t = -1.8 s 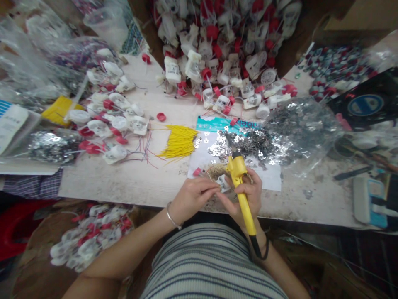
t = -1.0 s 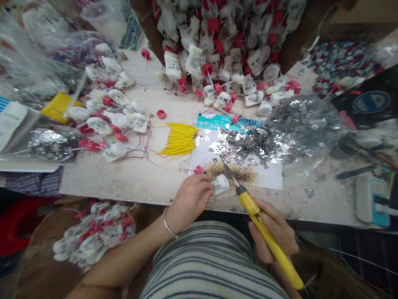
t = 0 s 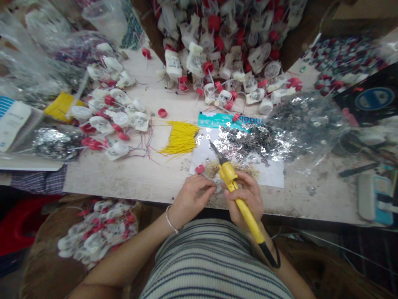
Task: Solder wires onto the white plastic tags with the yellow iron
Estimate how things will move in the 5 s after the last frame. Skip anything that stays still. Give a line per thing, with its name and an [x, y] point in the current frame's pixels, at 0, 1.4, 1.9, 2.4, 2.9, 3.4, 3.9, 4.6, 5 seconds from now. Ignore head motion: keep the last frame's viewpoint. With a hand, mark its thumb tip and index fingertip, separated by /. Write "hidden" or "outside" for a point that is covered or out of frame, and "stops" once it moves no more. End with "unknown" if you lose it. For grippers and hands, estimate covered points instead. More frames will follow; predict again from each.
yellow soldering iron: [238, 196] [252, 207] [241, 196] [257, 186] [262, 202] [263, 200] [266, 182] [242, 202] [241, 188]
white plastic tag with red cap: hidden hidden hidden hidden hidden [231, 79] [226, 142] [222, 182] [225, 184]
left hand: [214, 189]/[216, 189] [214, 189]/[216, 192] [217, 204]/[217, 178] unknown
right hand: [228, 195]/[229, 198] [242, 203]/[239, 206] [226, 191]/[232, 198] [242, 181]/[249, 189] [248, 192]/[253, 202] [249, 191]/[255, 201] [233, 177]/[255, 177] [227, 196]/[231, 202] [231, 185]/[231, 187]

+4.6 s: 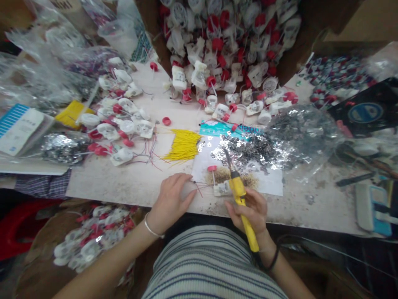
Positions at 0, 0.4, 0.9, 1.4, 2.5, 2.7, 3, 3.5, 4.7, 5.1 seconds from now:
yellow soldering iron: [243, 209] [241, 196] [244, 189] [250, 210] [267, 233] [270, 237] [246, 201] [247, 206] [271, 232] [263, 227]
left hand: [193, 191]/[195, 180] [198, 193]/[202, 195] [214, 190]/[214, 192] [214, 189]/[216, 190] [221, 189]/[220, 193] [222, 193]/[221, 188] [217, 198]/[222, 195] [222, 185]/[222, 186] [214, 179]/[213, 184] [215, 179]/[213, 185]
right hand: [228, 204]/[231, 210] [232, 193]/[231, 194] [224, 190]/[237, 192] [238, 207]/[245, 203] unknown

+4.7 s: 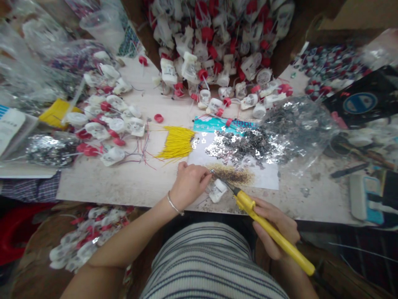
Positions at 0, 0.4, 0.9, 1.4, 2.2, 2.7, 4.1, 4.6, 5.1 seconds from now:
yellow soldering iron: [266, 227] [258, 221] [246, 204] [250, 205] [275, 227] [271, 231] [273, 227] [252, 202] [248, 193]
white plastic tag with red cap: [217, 190] [216, 192] [216, 192] [223, 193] [223, 193] [224, 193] [224, 193] [223, 195] [225, 184]
left hand: [209, 175]/[208, 181] [210, 175]/[208, 182] [210, 175]/[208, 181] [193, 153]/[192, 150] [225, 170]/[225, 173] [230, 170]/[227, 174] [229, 172]/[226, 172] [229, 176]/[231, 174] [218, 199]/[221, 199]
right hand: [256, 223]/[255, 210] [253, 220]/[246, 207] [234, 200]/[235, 202] [237, 196]/[240, 201] [265, 223]/[275, 212] [262, 223]/[264, 211] [261, 220]/[279, 211] [232, 192]/[241, 201] [232, 184]/[240, 189]

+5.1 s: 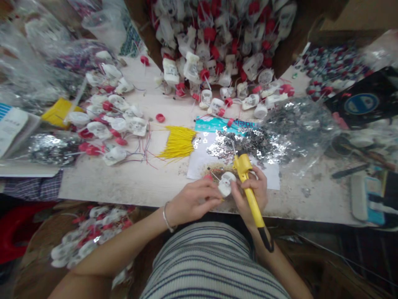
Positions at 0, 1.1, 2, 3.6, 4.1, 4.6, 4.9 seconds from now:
yellow soldering iron: [249, 193] [276, 246] [275, 238] [255, 195] [254, 194] [264, 200] [258, 205]
right hand: [234, 184]/[241, 189] [269, 243]/[267, 232] [261, 231]/[267, 221] [242, 187]/[244, 192] [243, 187]/[245, 192] [250, 188]/[254, 197] [246, 195]/[249, 205]

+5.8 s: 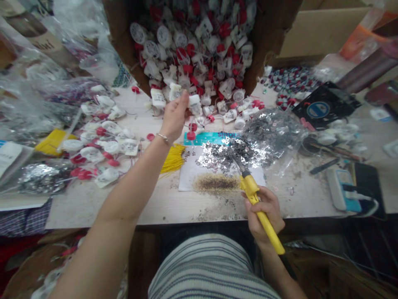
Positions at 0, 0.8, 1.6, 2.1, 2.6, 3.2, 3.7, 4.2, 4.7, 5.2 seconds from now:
yellow soldering iron: [260, 212] [237, 197] [230, 198] [239, 199] [255, 230] [265, 251] [266, 237] [235, 202] [238, 207] [256, 219]
white plastic tag with red cap: [195, 105] [216, 189] [214, 190] [219, 194] [216, 192] [216, 190] [217, 190] [218, 192] [215, 198] [216, 195]
left hand: [185, 90]/[198, 101] [201, 187]/[200, 184] [200, 202]/[200, 206] [194, 198]/[199, 199] [207, 200]/[208, 201] [210, 197]/[211, 203] [210, 196]/[210, 200] [208, 189]/[208, 191] [211, 183]/[211, 187] [210, 177]/[209, 180]
right hand: [246, 203]/[251, 212] [225, 192]/[229, 196] [222, 192]/[222, 196] [226, 195]/[230, 199] [248, 225]/[248, 216] [258, 246]/[249, 233] [256, 232]/[263, 216] [225, 194]/[226, 199] [226, 202]/[230, 207] [249, 218]/[248, 205]

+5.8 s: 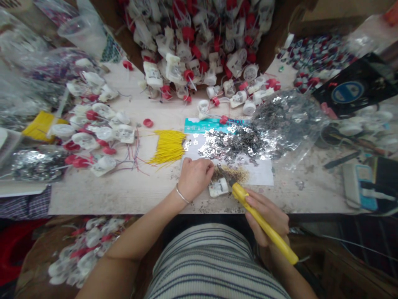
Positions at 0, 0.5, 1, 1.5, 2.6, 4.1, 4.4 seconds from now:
yellow soldering iron: [259, 218] [235, 197] [233, 182] [256, 210] [265, 230] [251, 195] [240, 209]
short yellow wire: hidden hidden hidden hidden [223, 172] [203, 195] [199, 200]
left hand: [212, 168]/[212, 171] [207, 173]/[206, 177] [179, 155]/[180, 153] [179, 151]/[179, 151] [219, 170]/[219, 175] [196, 195]/[196, 194] [205, 183]/[204, 189]
right hand: [250, 212]/[249, 199] [222, 190]/[225, 195] [228, 177]/[223, 175] [247, 204]/[256, 197] [257, 223]/[256, 212] [231, 187]/[241, 192] [226, 195]/[230, 206]

